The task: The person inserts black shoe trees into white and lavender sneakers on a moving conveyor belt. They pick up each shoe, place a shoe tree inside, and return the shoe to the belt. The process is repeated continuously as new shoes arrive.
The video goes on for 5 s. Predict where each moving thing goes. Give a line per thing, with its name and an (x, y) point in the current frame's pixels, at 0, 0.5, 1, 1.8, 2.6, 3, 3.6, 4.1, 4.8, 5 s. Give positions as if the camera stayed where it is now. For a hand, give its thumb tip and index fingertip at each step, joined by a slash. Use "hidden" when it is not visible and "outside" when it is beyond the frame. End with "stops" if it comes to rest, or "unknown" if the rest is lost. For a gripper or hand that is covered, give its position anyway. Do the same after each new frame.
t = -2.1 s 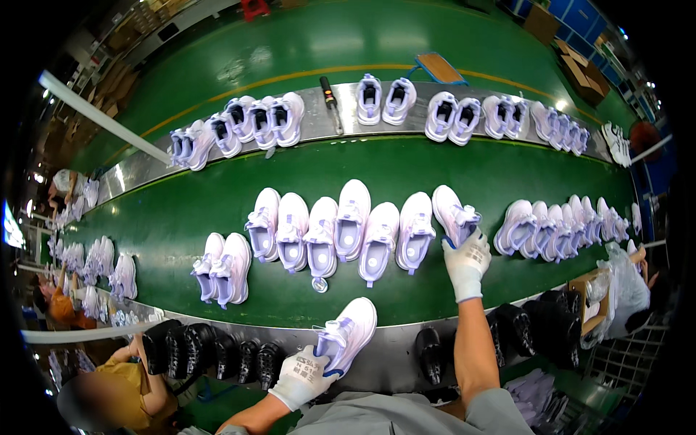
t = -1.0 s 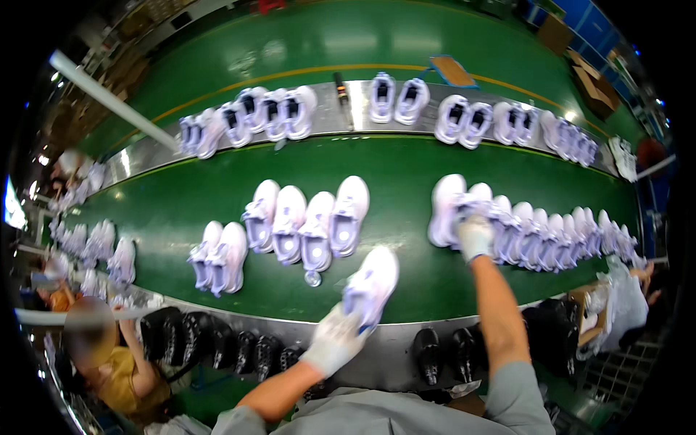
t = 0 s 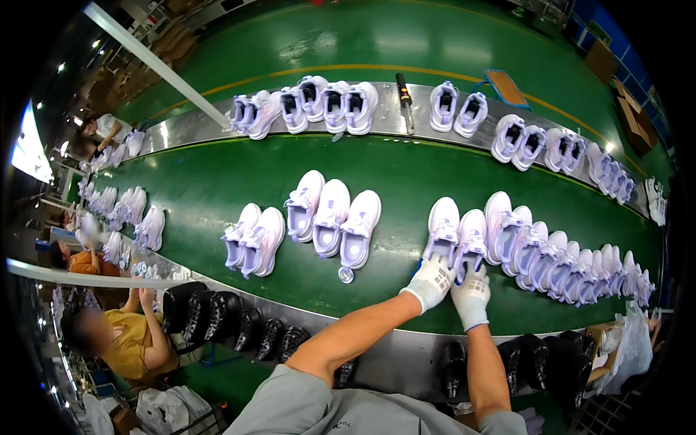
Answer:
white and lavender sneaker: (304, 206) (303, 201) (344, 241) (321, 252) (321, 252) (321, 252) (321, 252) (334, 247) (333, 234) (308, 237)
white and lavender sneaker: (331, 217) (329, 216) (372, 252) (323, 262) stops
white and lavender sneaker with tag: (360, 229) (360, 225) (407, 233) (341, 249) stops
black perforated shoe tree: hidden hidden hidden (249, 330) (304, 335) (305, 330) (317, 305) (339, 270) (330, 250) (301, 242)
left hand: (443, 280)/(448, 272) (308, 253)/(312, 226) (361, 296)/(370, 277) (250, 359)/(233, 344) (285, 301)/(317, 302) (286, 297)/(319, 299) (318, 277)/(326, 271) (332, 256)/(344, 235) (321, 257)/(318, 225) (299, 253)/(287, 219)
right hand: (450, 282)/(468, 266) (351, 285)/(356, 256) (406, 284)/(416, 258) (313, 355)/(317, 340) (290, 363)/(296, 354) (291, 359)/(296, 349) (327, 333)/(340, 319) (340, 282)/(358, 279) (327, 257)/(348, 245) (384, 319)/(401, 313)

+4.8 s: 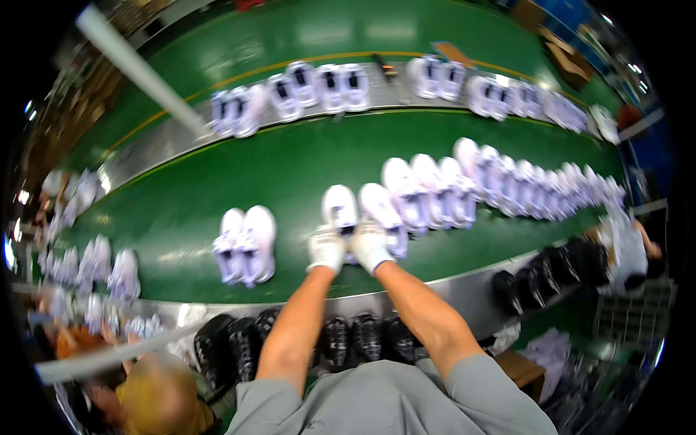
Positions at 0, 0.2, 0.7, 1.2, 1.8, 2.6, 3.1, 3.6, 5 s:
white and lavender sneaker: (458, 192) (458, 192) (458, 192) (458, 192) (458, 192) (458, 192) (420, 185) (410, 180) (410, 180)
white and lavender sneaker: (340, 215) (317, 226) (311, 223) (311, 223) (311, 223) (278, 232) (280, 238) stops
white and lavender sneaker: (383, 216) (383, 216) (383, 216) (383, 216) (338, 225) (313, 229) stops
white and lavender sneaker with tag: (406, 194) (406, 194) (406, 194) (406, 194) (406, 194) (406, 194) (375, 189) (409, 200) (383, 208)
white and lavender sneaker: (433, 190) (433, 190) (433, 190) (433, 190) (433, 190) (433, 190) (389, 191) (417, 200) (408, 203)
black perforated shoe tree: (346, 231) (314, 233) (314, 233) (314, 233) (314, 233) hidden hidden hidden hidden
black perforated shoe tree: hidden (495, 282) (497, 288) (407, 259) (354, 240) (313, 240) hidden hidden hidden
left hand: (338, 241)/(325, 211) (318, 244)/(294, 214) (383, 256)/(381, 237) (379, 240)/(366, 215) (342, 229)/(344, 212) (314, 262)/(306, 245) (403, 235)/(398, 218) (418, 251)/(416, 227) (405, 201)/(405, 181)
right hand: (348, 237)/(362, 219) (440, 261)/(451, 250) (499, 316)/(515, 304) (411, 279)/(418, 275) (352, 250)/(369, 236) (373, 242)/(383, 226) (427, 220)/(426, 203) (511, 232)/(520, 218) (441, 238)/(445, 246)

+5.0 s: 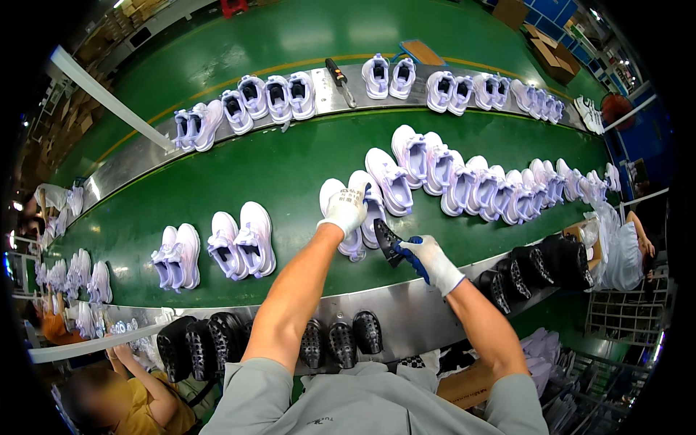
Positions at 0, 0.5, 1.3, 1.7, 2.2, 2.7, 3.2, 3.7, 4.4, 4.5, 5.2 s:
white and lavender sneaker: (369, 209) (370, 219) (355, 225) (355, 225) (355, 225) (345, 215) (340, 214) (352, 230) (342, 229) (342, 229) (331, 228)
black perforated shoe tree: (389, 241) (376, 226) (358, 228) (358, 228) (358, 228) (350, 224) (385, 271) (418, 316) stops
black perforated shoe tree: hidden hidden hidden hidden hidden (463, 298) (463, 298) (463, 298) (462, 287) (431, 269) (346, 242)
left hand: (366, 207)/(367, 187) (369, 217)/(373, 202) (304, 284)/(304, 269) (333, 298)/(335, 283) (412, 282)/(416, 266) (345, 216)/(337, 204) (340, 218)/(342, 204) (344, 224)/(344, 198) (439, 272)/(431, 236) (435, 265)/(418, 230) (336, 240)/(331, 208)
right hand: (401, 246)/(407, 254) (381, 237)/(389, 229) (481, 341)/(490, 334) (468, 324)/(479, 315) (455, 321)/(463, 310) (348, 242)/(354, 230) (344, 235)/(348, 233) (420, 343)/(438, 326) (467, 316)/(479, 300) (432, 302)/(440, 289) (346, 250)/(359, 234)

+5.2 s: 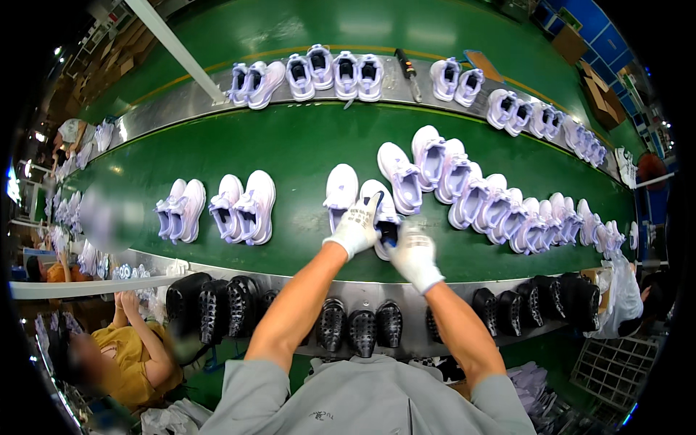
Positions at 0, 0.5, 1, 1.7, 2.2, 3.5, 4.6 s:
white and lavender sneaker: (399, 177) (399, 177) (399, 177) (399, 177) (399, 177) (378, 175) (362, 180)
white and lavender sneaker with tag: (340, 197) (340, 197) (340, 197) (333, 206) (332, 205) (284, 215) (284, 215)
white and lavender sneaker: (381, 215) (384, 216) (346, 214) stops
white and lavender sneaker: (428, 158) (428, 158) (428, 158) (428, 158) (428, 158) (428, 158) (389, 177)
white and lavender sneaker: (452, 170) (452, 170) (452, 170) (452, 170) (452, 170) (434, 168) (428, 162)
black perforated shoe tree: hidden (270, 312) (275, 319) (343, 272) (339, 222) hidden hidden
left hand: (378, 228)/(380, 195) (372, 260)/(359, 239) (288, 349)/(265, 341) (327, 237)/(311, 217) (333, 217)/(336, 199) (393, 230)/(388, 201) (360, 184)/(347, 157)
right hand: (386, 240)/(402, 227) (394, 231)/(407, 219) (365, 291)/(369, 277) (348, 290)/(367, 279) (343, 230)/(352, 225) (413, 208)/(423, 186) (510, 242)/(536, 241)

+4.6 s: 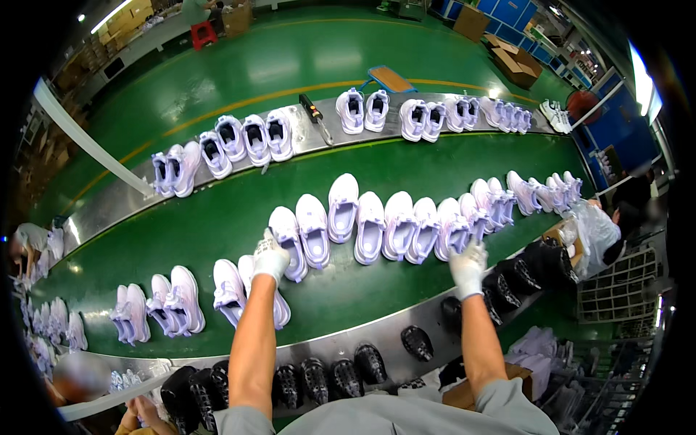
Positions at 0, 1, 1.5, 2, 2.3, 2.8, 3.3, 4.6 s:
white and lavender sneaker: (287, 243) (278, 246) (279, 244) (366, 234) (360, 237) stops
white and lavender sneaker: (312, 231) (303, 235) (306, 233) (388, 219) (384, 223) stops
white and lavender sneaker: (343, 207) (343, 207) (339, 208) (414, 209) (407, 211) stops
white and lavender sneaker: (369, 226) (423, 202) stops
white and lavender sneaker: (398, 225) (446, 199) stops
black perforated shoe tree: hidden hidden hidden (266, 384) (266, 384) (269, 381) (367, 312) (354, 351)
left hand: (285, 248)/(267, 225) (442, 239)/(447, 230) (320, 289)/(307, 262) (400, 253)/(400, 244) (331, 354)/(319, 348) (292, 404)/(265, 403) (343, 317)/(335, 311) (290, 404)/(265, 407)
right hand: (451, 250)/(478, 237) (499, 219)/(507, 216) (341, 257)/(339, 230) (423, 240)/(425, 222) (426, 254)/(421, 238) (366, 343)/(359, 327) (373, 315)/(364, 313) (362, 354)/(349, 351)

